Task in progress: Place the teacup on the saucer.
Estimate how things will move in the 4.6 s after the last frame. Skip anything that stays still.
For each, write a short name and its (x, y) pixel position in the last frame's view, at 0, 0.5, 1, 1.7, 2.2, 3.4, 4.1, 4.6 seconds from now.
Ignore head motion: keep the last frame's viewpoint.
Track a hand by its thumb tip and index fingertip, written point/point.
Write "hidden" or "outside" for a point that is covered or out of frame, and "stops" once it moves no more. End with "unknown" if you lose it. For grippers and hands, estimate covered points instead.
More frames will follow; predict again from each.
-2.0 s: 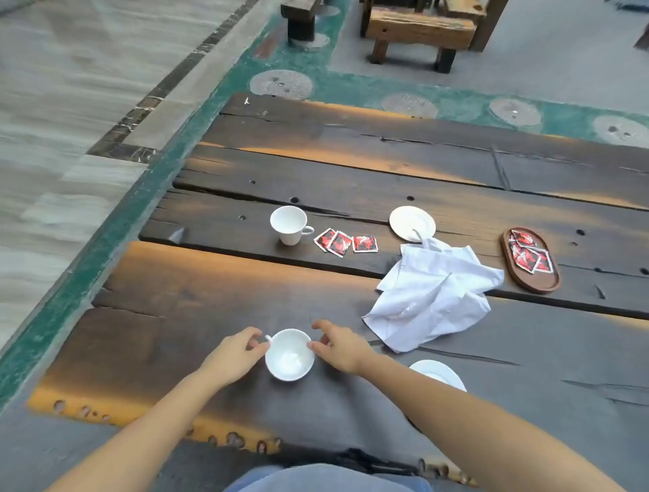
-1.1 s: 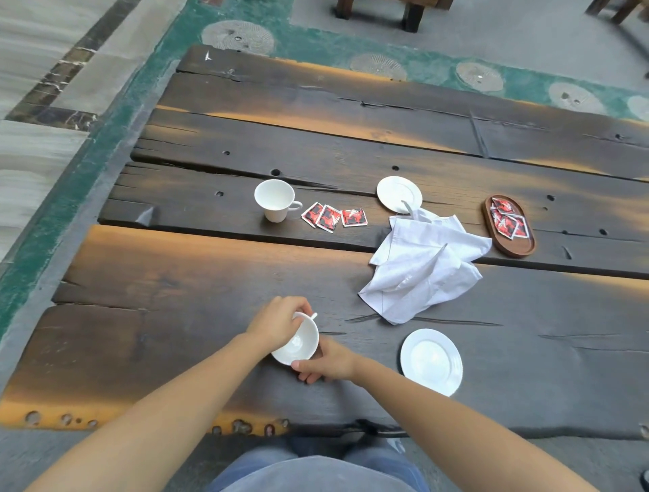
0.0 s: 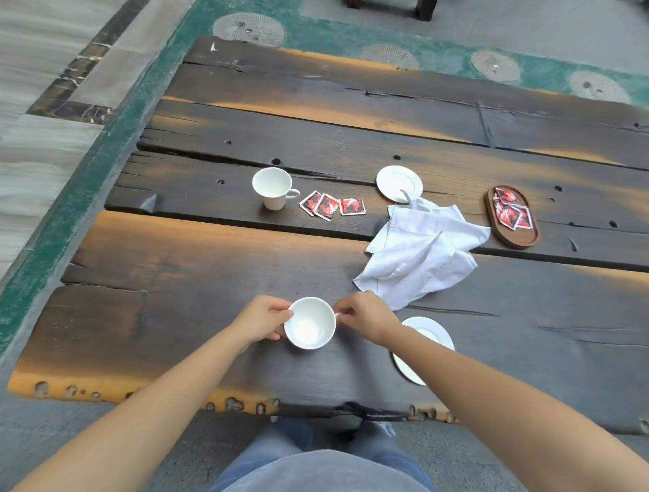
wide white teacup: (310, 324) (392, 332) (429, 352) (431, 352) (430, 348) hidden hidden (436, 345)
tall white teacup: (273, 188) (273, 188) (273, 188) (273, 188) (273, 188) (273, 188) (274, 184) (293, 176)
left hand: (289, 311)/(297, 307) (374, 313)/(382, 313) (416, 333)/(422, 332) (419, 334)/(428, 335) (420, 331)/(427, 332) (277, 205)/(255, 182) (272, 195)/(258, 166) (293, 186)/(277, 159)
right hand: (336, 315)/(333, 317) (421, 334)/(423, 338) (458, 355)/(457, 353) (458, 353)/(457, 353) (457, 352)/(454, 346) (321, 197)/(318, 194) (299, 198)/(294, 196) (316, 188)/(312, 191)

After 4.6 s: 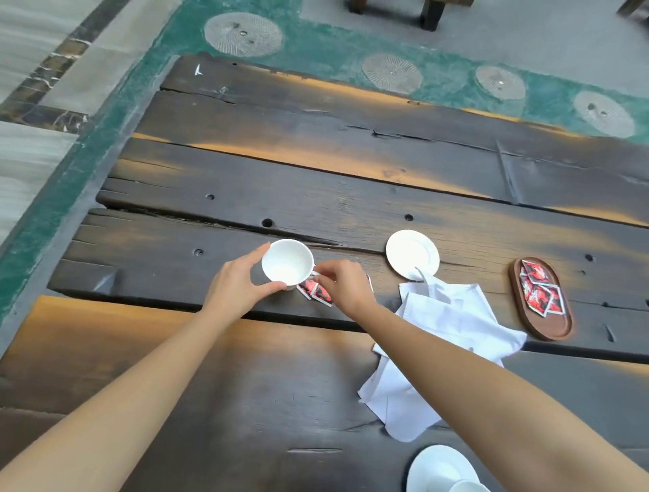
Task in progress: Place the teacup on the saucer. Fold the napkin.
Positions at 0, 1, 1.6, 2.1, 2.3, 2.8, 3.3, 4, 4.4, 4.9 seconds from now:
tall white teacup: (288, 264) (421, 239) stops
white cloth napkin: (431, 350) (431, 350) (431, 350) (431, 350) (431, 350) (425, 379) (436, 378) (510, 360) (331, 390) (262, 187)
left hand: (287, 284)/(268, 243) (431, 249)/(418, 222) (429, 255)/(419, 219) (416, 294)/(412, 242) (415, 331)/(415, 277) (420, 386)/(408, 340) (445, 352)/(438, 355) outside (288, 366)/(286, 353) outside
right hand: (317, 278)/(311, 279) (440, 251)/(435, 247) (441, 250)/(439, 237) (458, 294)/(464, 269) (461, 329)/(467, 299) (462, 377)/(457, 373) (484, 357)/(468, 340) (633, 303)/outside (637, 204)/outside outside

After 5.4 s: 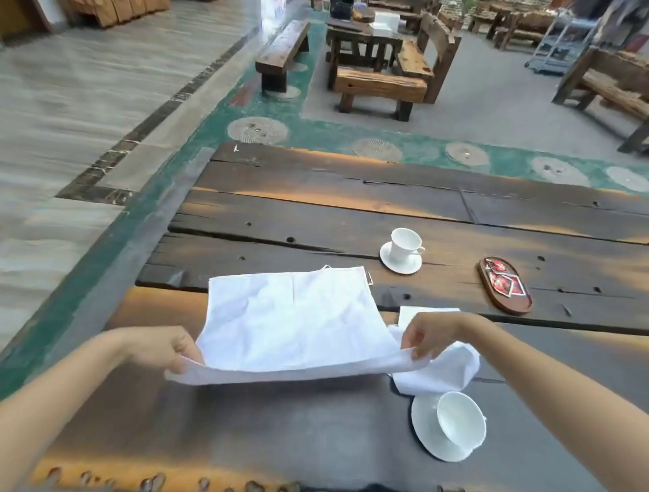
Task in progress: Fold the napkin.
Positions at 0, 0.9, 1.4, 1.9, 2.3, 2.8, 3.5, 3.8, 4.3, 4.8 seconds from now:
white cloth napkin: (292, 330) (285, 354) (286, 365) (288, 364) (281, 363) (281, 361) (279, 353) (262, 359) stops
left hand: (177, 370)/(181, 386) (194, 316)/(198, 317) (198, 319)/(198, 322) (202, 318)/(195, 306) (266, 385)/(258, 344) (224, 406)/(224, 352) (279, 403)/(267, 362) (308, 423)/(295, 399) outside/(296, 473) (290, 488)/(285, 458)
right hand: (418, 356)/(407, 357) (364, 296)/(363, 297) (355, 299)/(354, 300) (357, 300)/(355, 295) (286, 380)/(282, 337) (348, 377)/(347, 319) (337, 376)/(344, 360) (332, 397)/(324, 393) (356, 400)/(347, 391) (354, 389)/(349, 390)

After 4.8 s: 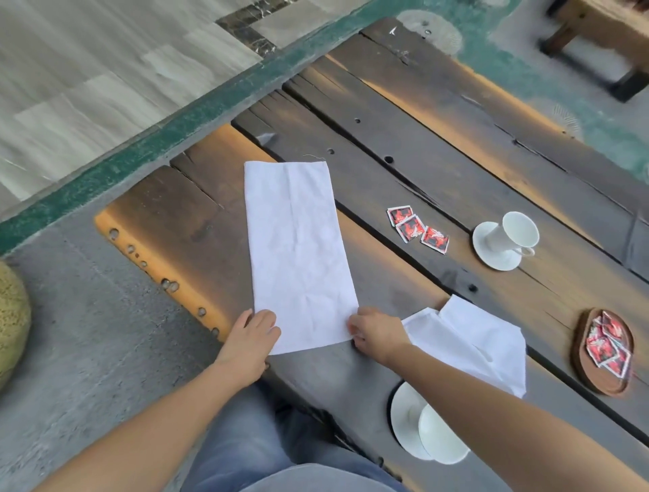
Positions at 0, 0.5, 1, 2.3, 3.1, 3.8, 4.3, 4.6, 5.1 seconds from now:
white cloth napkin: (299, 256) (297, 247) (291, 257) (284, 257) stops
left hand: (260, 362)/(270, 339) (264, 328)/(268, 327) (258, 265)/(268, 272) (243, 208)/(239, 212) (259, 297)/(263, 245) (253, 313)/(251, 248) (239, 337)/(235, 308) (244, 321)/(234, 306) (242, 288)/(251, 284)
right hand: (360, 331)/(355, 328) (365, 319)/(366, 314) (351, 297)/(348, 274) (329, 219)/(327, 221) (298, 295)/(291, 242) (321, 313)/(312, 254) (337, 316)/(326, 297) (334, 291)/(331, 293) (325, 299)/(329, 277)

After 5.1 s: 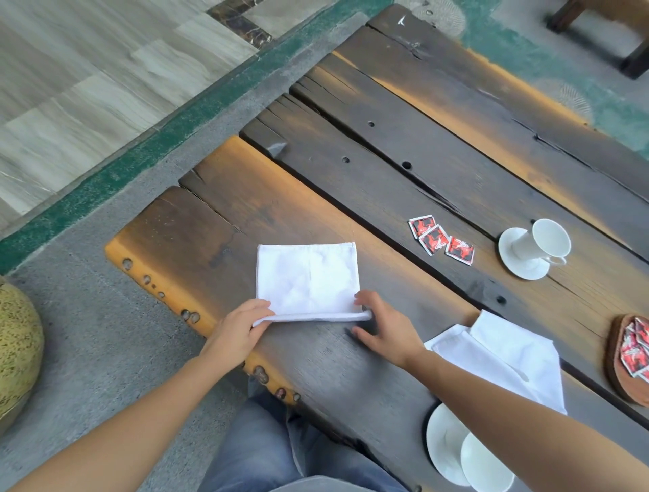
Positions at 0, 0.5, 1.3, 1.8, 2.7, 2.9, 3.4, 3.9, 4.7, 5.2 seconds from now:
white cloth napkin: (308, 284) (307, 298) (309, 302) (308, 304) (310, 308) (309, 309) (310, 308) (299, 310) (308, 320) (315, 324)
left hand: (266, 318)/(274, 311) (266, 305)/(275, 310) (256, 308)/(256, 317) (256, 312)/(255, 317) (261, 317)/(259, 313) (261, 322)/(258, 311) (309, 328)/(303, 287) (289, 332)/(262, 292) (275, 339)/(266, 333) (299, 305)/(293, 307)
right hand: (353, 326)/(356, 302) (359, 309)/(361, 307) (362, 299)/(365, 295) (359, 301)/(363, 296) (373, 311)/(368, 312) (359, 313)/(363, 310) (311, 313)/(311, 285) (330, 325)/(329, 289) (338, 333)/(337, 330) (340, 316)/(347, 313)

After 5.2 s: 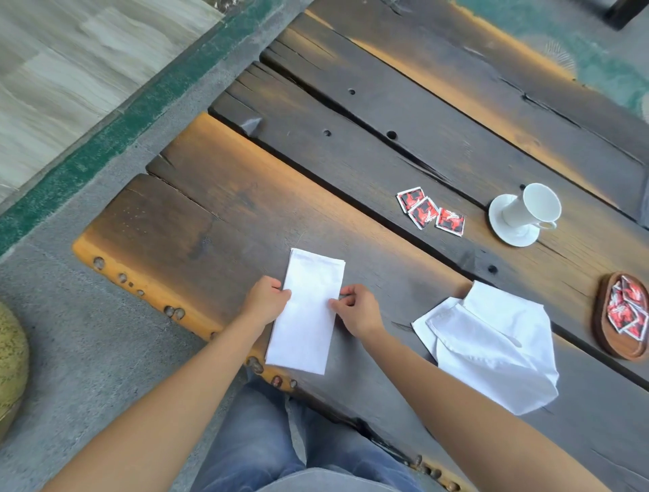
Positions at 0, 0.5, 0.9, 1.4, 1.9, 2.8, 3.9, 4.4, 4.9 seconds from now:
white cloth napkin: (306, 310) (306, 312) (319, 289) (338, 269) (335, 316) (336, 295) (335, 298) (336, 298) (365, 350)
left hand: (288, 292)/(282, 295) (289, 289)/(287, 286) (306, 276)/(309, 260) (293, 277)/(319, 253) (282, 346)/(314, 316) (314, 282)/(305, 298) (320, 315)/(321, 270) (314, 308)/(309, 275) (342, 354)/(346, 318)
right hand: (331, 299)/(339, 296) (325, 302)/(330, 292) (337, 274)/(331, 266) (368, 289)/(345, 277) (365, 346)/(338, 328) (364, 288)/(372, 307) (353, 308)/(358, 272) (371, 300)/(361, 287) (400, 352)/(395, 362)

